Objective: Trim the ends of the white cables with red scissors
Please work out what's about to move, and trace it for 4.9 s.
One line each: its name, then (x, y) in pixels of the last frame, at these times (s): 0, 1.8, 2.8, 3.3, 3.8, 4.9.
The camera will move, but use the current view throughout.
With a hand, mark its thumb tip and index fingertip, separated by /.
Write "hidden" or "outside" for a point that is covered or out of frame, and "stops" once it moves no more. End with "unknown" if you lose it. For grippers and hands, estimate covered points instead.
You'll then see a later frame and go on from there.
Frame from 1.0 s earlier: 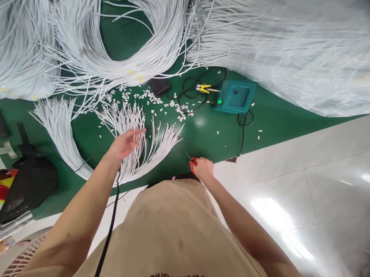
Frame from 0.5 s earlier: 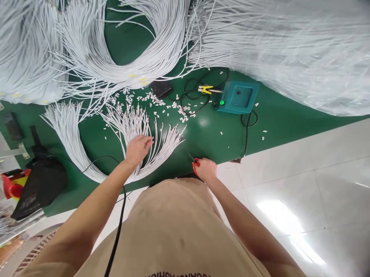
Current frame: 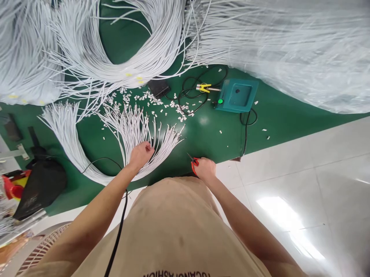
red scissors: (193, 163) (111, 162) (81, 179) (44, 201) (55, 205) (92, 191)
bunch of white cables: (134, 140) hidden (48, 197) (27, 214) (19, 229) (30, 222)
right hand: (195, 162)/(198, 165) (107, 163)/(112, 159) (56, 182)/(75, 176) (21, 202)/(33, 194) (33, 205)/(55, 207) (83, 194)/(104, 192)

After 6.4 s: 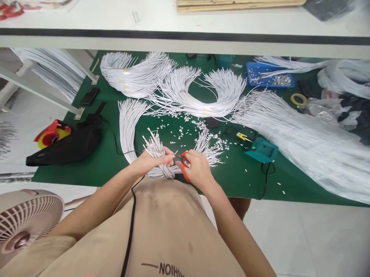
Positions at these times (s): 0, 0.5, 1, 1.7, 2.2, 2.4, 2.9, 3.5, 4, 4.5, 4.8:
red scissors: (184, 161) (192, 154) (194, 152) (195, 147) (189, 142) (178, 146) (183, 147) (182, 154) (181, 153) (190, 144) (190, 145)
left hand: (174, 155)/(172, 160) (173, 155)/(171, 160) (176, 156)/(174, 159) (174, 152)/(171, 149) (173, 151)/(170, 145) (173, 151)/(170, 144) (172, 147)/(166, 145) (171, 147)/(165, 145) (172, 148)/(166, 145) (173, 151)/(167, 149) (173, 151)/(167, 149)
right hand: (179, 161)/(183, 164) (178, 152)/(175, 151) (181, 148)/(175, 149) (182, 142)/(179, 148) (189, 140)/(186, 136) (172, 144)/(169, 144) (175, 144)/(173, 147) (175, 153)/(181, 158) (176, 153)/(182, 159) (180, 145)/(175, 145) (180, 146)/(176, 146)

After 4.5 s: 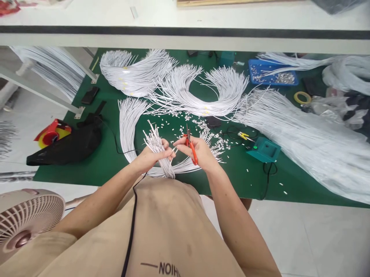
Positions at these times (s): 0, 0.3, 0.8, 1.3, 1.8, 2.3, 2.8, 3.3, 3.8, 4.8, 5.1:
red scissors: (190, 144) (190, 145) (186, 147) (204, 151) (202, 155) (192, 147) (185, 147) (179, 154) (181, 155) (186, 148) (176, 150)
right hand: (179, 145)/(174, 145) (179, 147)/(176, 146) (176, 147)/(175, 148) (195, 142)/(191, 146) (196, 154)/(197, 158) (187, 141)/(185, 144) (174, 143)/(173, 146) (176, 151)/(181, 155) (182, 155)/(185, 160) (175, 147)/(176, 148) (172, 150)/(175, 154)

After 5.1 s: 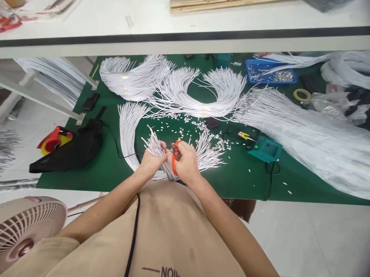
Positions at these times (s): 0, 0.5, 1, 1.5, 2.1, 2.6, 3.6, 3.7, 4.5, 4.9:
red scissors: (175, 152) (186, 148) (183, 145) (181, 151) (179, 157) (187, 151) (188, 150) (188, 150) (183, 152) (184, 157)
right hand: (171, 153)/(174, 157) (177, 145)/(177, 146) (175, 141)/(172, 142) (174, 151)/(175, 151) (179, 156)/(183, 159) (177, 150)/(176, 150) (175, 150)/(173, 149) (175, 150)/(174, 150) (178, 150)/(179, 153) (182, 157)/(186, 161)

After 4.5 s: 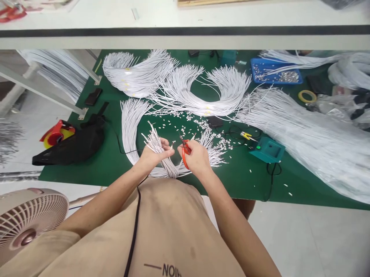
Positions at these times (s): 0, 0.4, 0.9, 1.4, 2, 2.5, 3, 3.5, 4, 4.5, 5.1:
red scissors: (185, 150) (185, 155) (182, 158) (183, 158) (183, 158) (184, 157) (190, 155) (190, 149) (190, 151) (189, 153) (193, 151)
left hand: (174, 151)/(169, 144) (174, 151)/(171, 146) (174, 152)/(168, 145) (175, 152)/(167, 147) (174, 152)/(166, 147) (174, 151)/(167, 146) (174, 150)/(167, 145) (175, 153)/(175, 141) (176, 156)/(177, 148) stops
right hand: (181, 148)/(181, 151) (184, 155)/(188, 159) (179, 158)/(185, 164) (180, 158)/(186, 163) (179, 158)/(185, 164) (178, 158)/(187, 163) (181, 154)/(184, 157) (177, 148)/(176, 149) (178, 152)/(177, 152) (179, 153)/(177, 153) (182, 148)/(179, 150)

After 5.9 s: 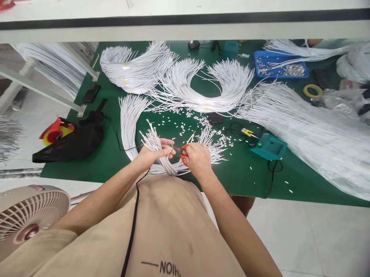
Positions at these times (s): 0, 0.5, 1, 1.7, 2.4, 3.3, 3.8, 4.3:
red scissors: (183, 152) (183, 148) (185, 154) (183, 157) (192, 149) (184, 146) (187, 148) (182, 154)
right hand: (184, 150)/(187, 154) (175, 143)/(176, 147) (180, 151)/(182, 155) (185, 157)/(189, 163) (182, 143)/(181, 146) (172, 146)/(171, 146) (175, 146)/(175, 148) (179, 155)/(184, 159)

